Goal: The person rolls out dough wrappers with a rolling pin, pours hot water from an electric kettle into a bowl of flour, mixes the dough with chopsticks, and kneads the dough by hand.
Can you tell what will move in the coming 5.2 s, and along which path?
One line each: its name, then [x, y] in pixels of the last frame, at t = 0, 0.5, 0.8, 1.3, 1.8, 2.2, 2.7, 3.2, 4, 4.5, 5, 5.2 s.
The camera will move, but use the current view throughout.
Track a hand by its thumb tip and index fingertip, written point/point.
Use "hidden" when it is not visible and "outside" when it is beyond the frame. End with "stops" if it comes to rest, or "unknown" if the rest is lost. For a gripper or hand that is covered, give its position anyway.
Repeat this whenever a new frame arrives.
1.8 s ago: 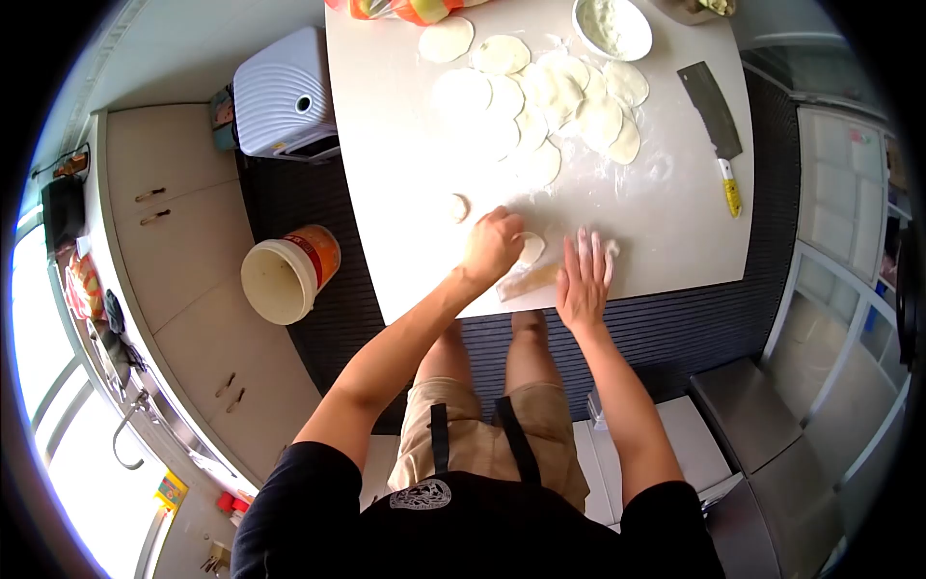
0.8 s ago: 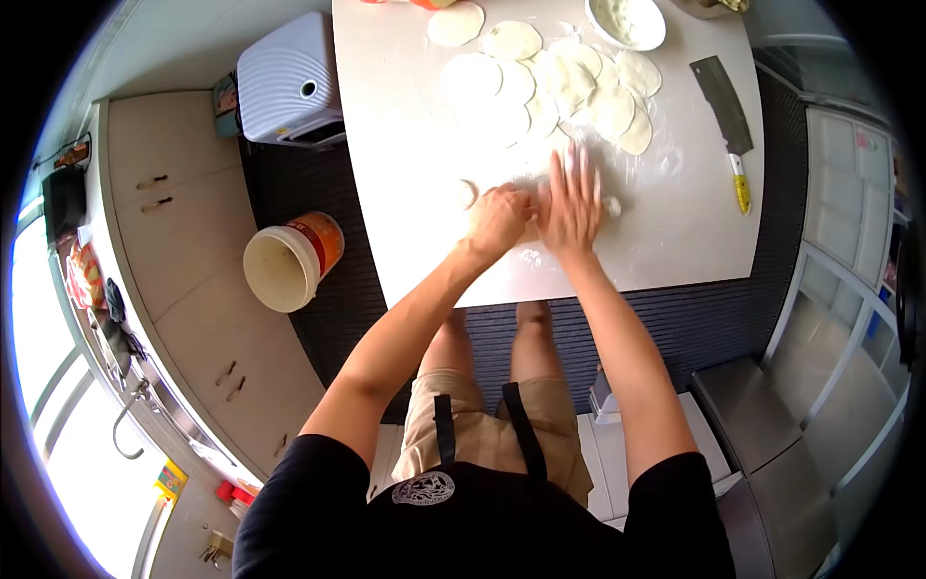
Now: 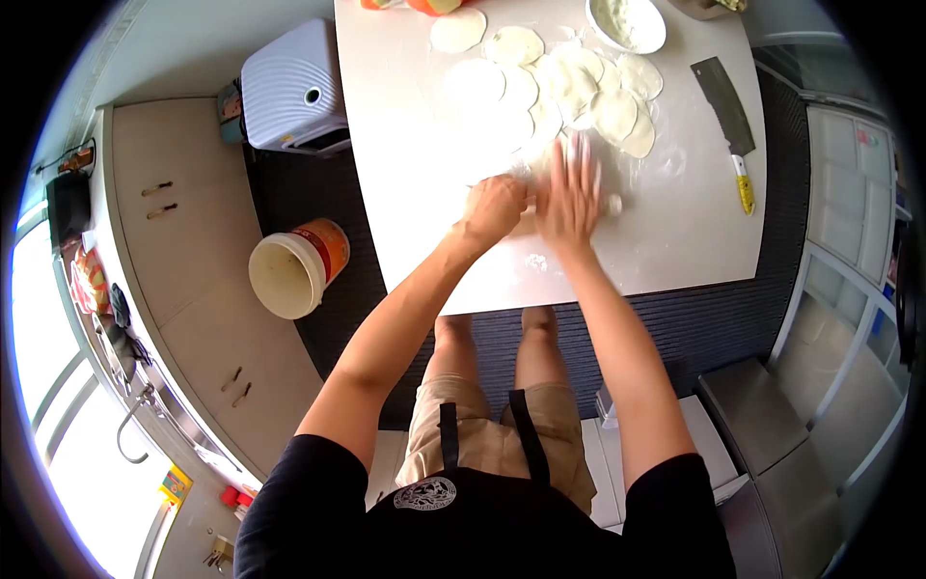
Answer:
wooden rolling pin: [561, 216] [559, 252] [561, 217] [555, 253] [555, 236] [554, 224] [559, 207] [553, 244] [534, 224] [530, 258] [527, 242] [525, 231]
round dough wrapper: [528, 214] [526, 217] [529, 204] [527, 209] [527, 209] [523, 204] [525, 195] [530, 214] [599, 126] stops
left hand: [522, 200]/[519, 197] [522, 194]/[517, 189] [526, 196]/[523, 191] [521, 193]/[517, 187] [515, 206]/[509, 198] [514, 195]/[513, 187] [520, 191]/[514, 184] [537, 191]/[534, 188] [496, 223]/[488, 218] [489, 219]/[485, 214] [486, 221]/[479, 221] [487, 204]/[482, 201]
right hand: [545, 178]/[560, 143] [554, 249]/[566, 215] [542, 184]/[558, 151] [550, 258]/[567, 224] [546, 221]/[561, 190] [541, 200]/[559, 169] [540, 166]/[563, 134] [541, 248]/[564, 216] [514, 203]/[521, 162] [525, 257]/[533, 221] [514, 232]/[523, 194] [508, 210]/[519, 171]

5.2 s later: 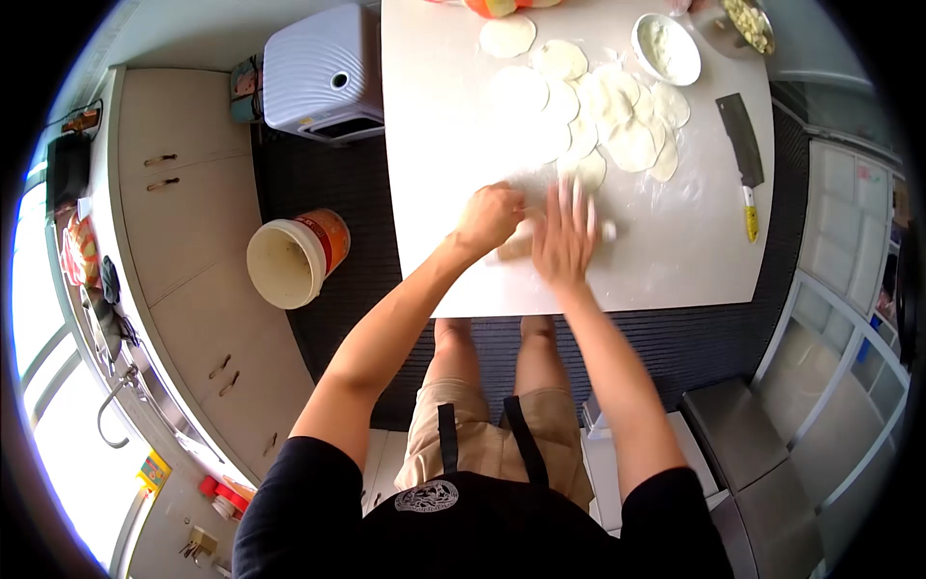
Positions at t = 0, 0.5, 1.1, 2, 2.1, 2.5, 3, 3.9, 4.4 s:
wooden rolling pin: [556, 240] [553, 271] [552, 216] [547, 247] [545, 266] [543, 266] [547, 245] [545, 230] [595, 245]
round dough wrapper: [522, 227] [514, 224] [514, 204] [516, 218] [507, 213] [509, 213] [511, 214] [508, 206] [540, 191]
left hand: [520, 209]/[513, 206] [505, 211]/[503, 207] [515, 210]/[509, 205] [514, 193]/[508, 188] [501, 196]/[494, 195] [499, 192]/[494, 190] [495, 200]/[490, 196] [497, 197]/[487, 190] [534, 166]/[529, 165]
right hand: [541, 218]/[555, 181] [545, 276]/[560, 243] [530, 168]/[554, 136] [531, 232]/[550, 197] [535, 266]/[554, 233] [533, 276]/[551, 244] [526, 231]/[547, 196] [517, 212]/[543, 175] [599, 256]/[605, 232]

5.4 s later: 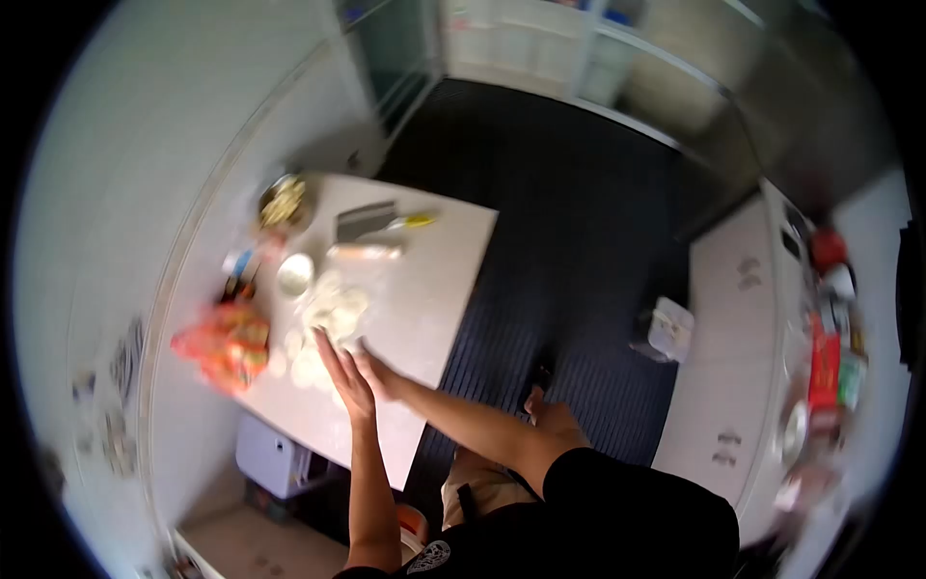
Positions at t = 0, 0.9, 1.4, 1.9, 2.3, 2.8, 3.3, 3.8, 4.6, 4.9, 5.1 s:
left hand: [346, 351]/[327, 331] [542, 397]/[539, 399] [698, 311]/[695, 316] [826, 263]/[823, 270] [817, 257]/[822, 275] [817, 248]/[818, 261] [788, 290]/[785, 294] [795, 352]/[791, 354] [714, 296]/[707, 297] stops
right hand: [360, 339]/[345, 348] [746, 432]/[743, 427] [705, 502]/[701, 504] [722, 467]/[721, 466] [720, 456]/[718, 454] [695, 475]/[694, 471] [716, 457]/[708, 455] [637, 485]/[634, 482] [608, 514]/[608, 510] [654, 519]/[650, 516] [640, 514]/[639, 511]

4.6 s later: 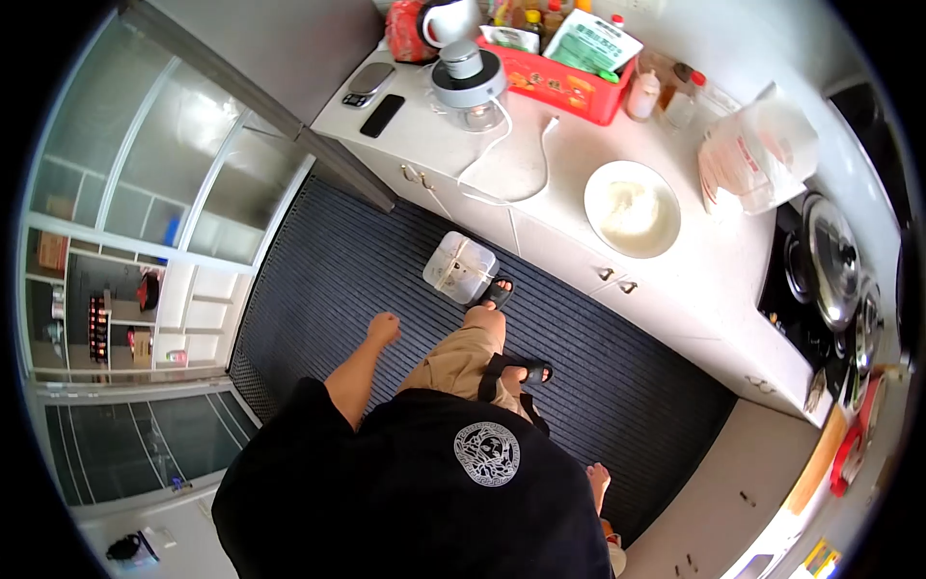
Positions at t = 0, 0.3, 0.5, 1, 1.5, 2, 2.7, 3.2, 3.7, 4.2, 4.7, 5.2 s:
left hand: [396, 318]/[398, 323] [400, 314]/[402, 319] [409, 299]/[409, 302] [410, 239]/[412, 243] [463, 229]/[463, 234] [419, 286]/[415, 282] [623, 334]/[613, 334] [730, 540]/[726, 538] outside outside unknown
right hand: [599, 462]/[594, 461] [624, 435]/[623, 431] [604, 454]/[603, 450] [478, 448]/[477, 448] [445, 467]/[443, 469] [530, 501]/[532, 504] [537, 514]/[533, 511] [506, 532]/[506, 527] [600, 565]/[594, 561] outside stops

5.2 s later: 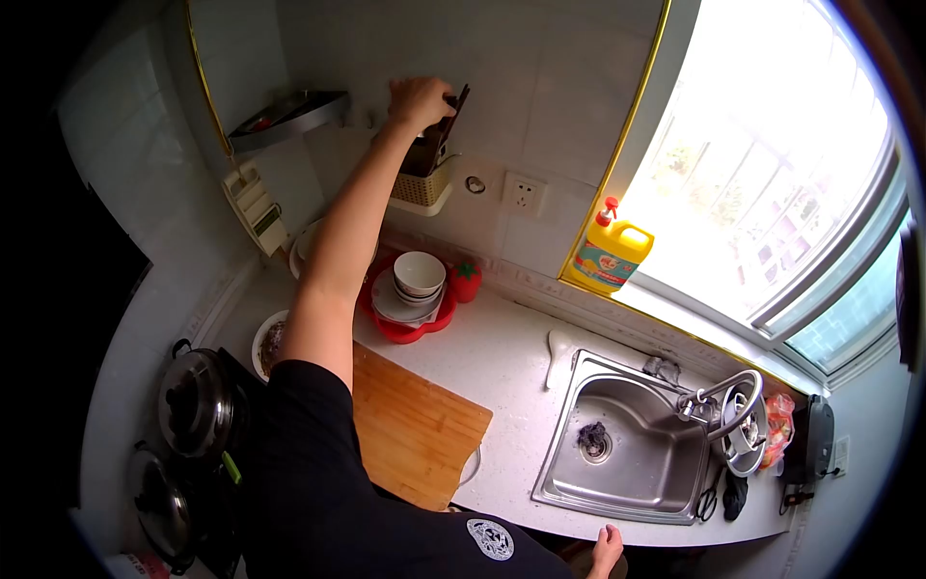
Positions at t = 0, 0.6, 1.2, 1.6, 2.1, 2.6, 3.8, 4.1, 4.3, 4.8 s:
pair of dark chopsticks: [446, 127] [435, 93] [454, 567] outside outside hidden hidden hidden hidden hidden
left hand: [451, 111]/[444, 98] [447, 47]/[438, 41] outside outside unknown
right hand: [604, 531]/[607, 527] [604, 532]/[610, 527] outside/[475, 538] outside unknown

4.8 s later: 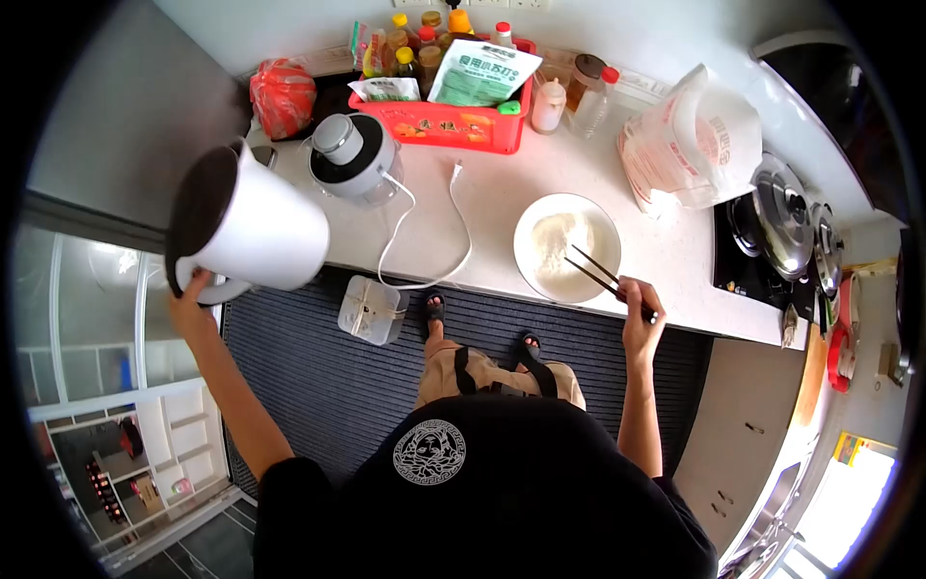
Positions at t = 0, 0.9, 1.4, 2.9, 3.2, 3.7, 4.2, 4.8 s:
pair of dark chopsticks: [609, 282] [625, 281] [641, 293] [639, 291] [613, 303] [630, 296] [640, 282] [642, 289]
white electric kettle with dark lid: [249, 224] [522, 319] [553, 309] [572, 291] [571, 293] [569, 293] [572, 284] [530, 291]
left hand: [203, 272]/[188, 259] [463, 328]/[448, 306] [497, 304]/[483, 284] [514, 281]/[506, 260] [514, 281]/[506, 260] [515, 279]/[507, 257] [518, 270]/[513, 247] [457, 317]/[436, 295]
right hand: [632, 285]/[624, 282] [633, 285]/[629, 283] [650, 296]/[646, 293] [635, 308]/[637, 302] [611, 319]/[612, 314] [626, 308]/[628, 303] [634, 299]/[636, 294] [640, 302]/[642, 296]

